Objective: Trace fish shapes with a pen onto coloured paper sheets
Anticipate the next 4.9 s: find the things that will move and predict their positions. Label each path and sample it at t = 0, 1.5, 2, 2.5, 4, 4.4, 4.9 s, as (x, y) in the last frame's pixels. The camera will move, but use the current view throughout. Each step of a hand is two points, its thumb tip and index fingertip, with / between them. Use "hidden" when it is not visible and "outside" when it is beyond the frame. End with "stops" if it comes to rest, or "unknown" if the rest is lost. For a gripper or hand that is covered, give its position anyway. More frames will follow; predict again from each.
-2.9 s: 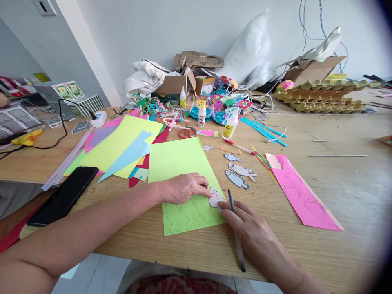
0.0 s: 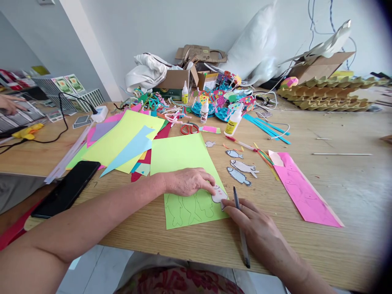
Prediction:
grey pen with black ends: (241, 227) (243, 209) (243, 207) (244, 206) (241, 183) (239, 184) (237, 183)
left hand: (200, 184)/(216, 197) (204, 205)/(215, 206) (211, 218)/(223, 213) (208, 206)/(220, 202) (211, 216)/(222, 206) stops
right hand: (236, 214)/(225, 217) (226, 191)/(225, 199) (225, 190)/(225, 197) (224, 190)/(223, 195) (220, 191)/(219, 192) stops

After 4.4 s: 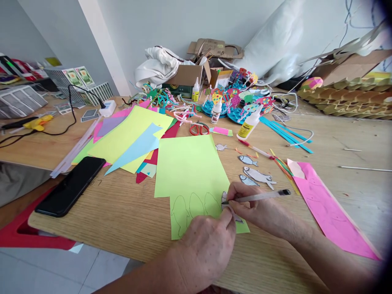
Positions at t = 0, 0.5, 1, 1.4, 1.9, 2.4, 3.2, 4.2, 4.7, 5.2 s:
grey pen with black ends: (256, 197) (253, 196) (253, 192) (254, 189) (253, 186) (252, 185) (254, 185) (255, 187) (264, 195) (274, 206)
left hand: (221, 230)/(231, 220) (221, 230)/(231, 219) (221, 230)/(231, 219) (221, 231)/(232, 219) (221, 227)/(232, 218) (220, 223)/(234, 213) (218, 224)/(233, 215) (219, 217)/(233, 207) (217, 217)/(232, 207) (221, 216)/(232, 212)
right hand: (232, 204)/(229, 205) (232, 203)/(229, 204) (232, 200)/(230, 201) (232, 195)/(231, 196) (233, 192)/(231, 192) (233, 192)/(232, 193) (234, 191)/(233, 192) (236, 192)/(235, 193) (242, 198)/(242, 201) (249, 206)/(249, 209)

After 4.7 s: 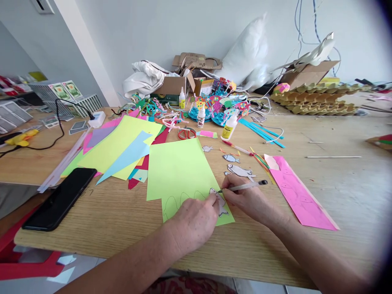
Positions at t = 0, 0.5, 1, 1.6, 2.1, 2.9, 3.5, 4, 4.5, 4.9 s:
grey pen with black ends: (243, 187) (251, 195) (255, 203) (256, 209) (255, 215) (253, 215) (263, 222) (266, 227) (268, 227) (266, 224)
left hand: (205, 212)/(219, 202) (208, 211)/(220, 206) (211, 209)/(219, 208) (212, 210)/(220, 208) (211, 211)/(220, 209) (206, 212)/(221, 209) (204, 214)/(223, 214) stops
right hand: (227, 192)/(226, 194) (232, 198)/(232, 201) (235, 202)/(235, 205) (235, 205)/(235, 209) (233, 209)/(233, 213) (231, 209)/(232, 214) (237, 214)/(237, 220) (241, 218)/(240, 223) stops

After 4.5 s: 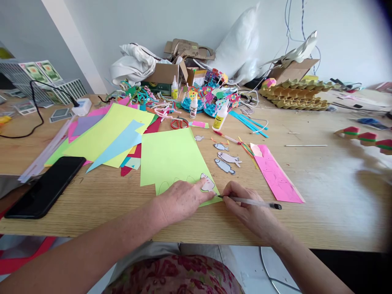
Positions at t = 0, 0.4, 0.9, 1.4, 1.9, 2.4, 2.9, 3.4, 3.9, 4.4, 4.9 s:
grey pen with black ends: (250, 202) (248, 199) (247, 198) (243, 197) (244, 201) (243, 201) (243, 200) (243, 199) (240, 197) (238, 191) (237, 189)
left hand: (196, 195)/(214, 195) (197, 195)/(214, 195) (195, 196)/(210, 196) (195, 194)/(211, 194) (194, 195)/(209, 196) (192, 195)/(211, 195) (192, 194)/(210, 195) (193, 194)/(210, 196) (191, 192)/(207, 190) (196, 190)/(210, 188) (196, 190)/(210, 188)
right hand: (228, 197)/(227, 201) (226, 196)/(226, 200) (225, 195)/(225, 199) (222, 194)/(221, 199) (223, 197)/(221, 201) (221, 198)/(220, 202) (219, 197)/(219, 201) (219, 197)/(219, 201) (218, 195)/(218, 199) (216, 190)/(218, 195) (216, 190)/(217, 194)

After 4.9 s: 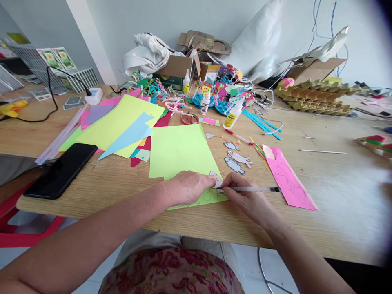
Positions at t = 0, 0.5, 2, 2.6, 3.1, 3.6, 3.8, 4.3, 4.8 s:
grey pen with black ends: (249, 189) (246, 188) (244, 188) (264, 196) (247, 217) (256, 208) (250, 195) (241, 184) (240, 184)
left hand: (205, 186)/(219, 186) (208, 186)/(218, 186) (203, 181)/(211, 184) (201, 181)/(215, 182) (199, 179)/(214, 187) (207, 178)/(211, 188) (203, 174)/(211, 187) (199, 173)/(213, 188) (198, 172)/(212, 188)
right hand: (226, 188)/(227, 192) (223, 188)/(223, 191) (221, 187)/(221, 190) (231, 185)/(230, 189) (227, 193)/(218, 190) (229, 190)/(220, 192) (225, 188)/(220, 189) (221, 186)/(218, 189) (220, 185)/(216, 187)

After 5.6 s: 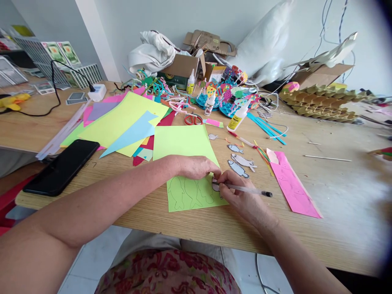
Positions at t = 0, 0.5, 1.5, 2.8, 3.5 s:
grey pen with black ends: (243, 189) (278, 226) (273, 228) (262, 221) (254, 227)
white paper fish template: (217, 185) (223, 186) (249, 152) hidden (240, 154)
left hand: (203, 172)/(215, 184) (215, 184)/(224, 182) (236, 151)/(249, 153) (243, 164)/(254, 155) (150, 156)/(159, 149)
right hand: (222, 185)/(219, 186) (253, 198)/(247, 194) (261, 210)/(253, 202) (252, 212)/(246, 204) (240, 215)/(236, 204)

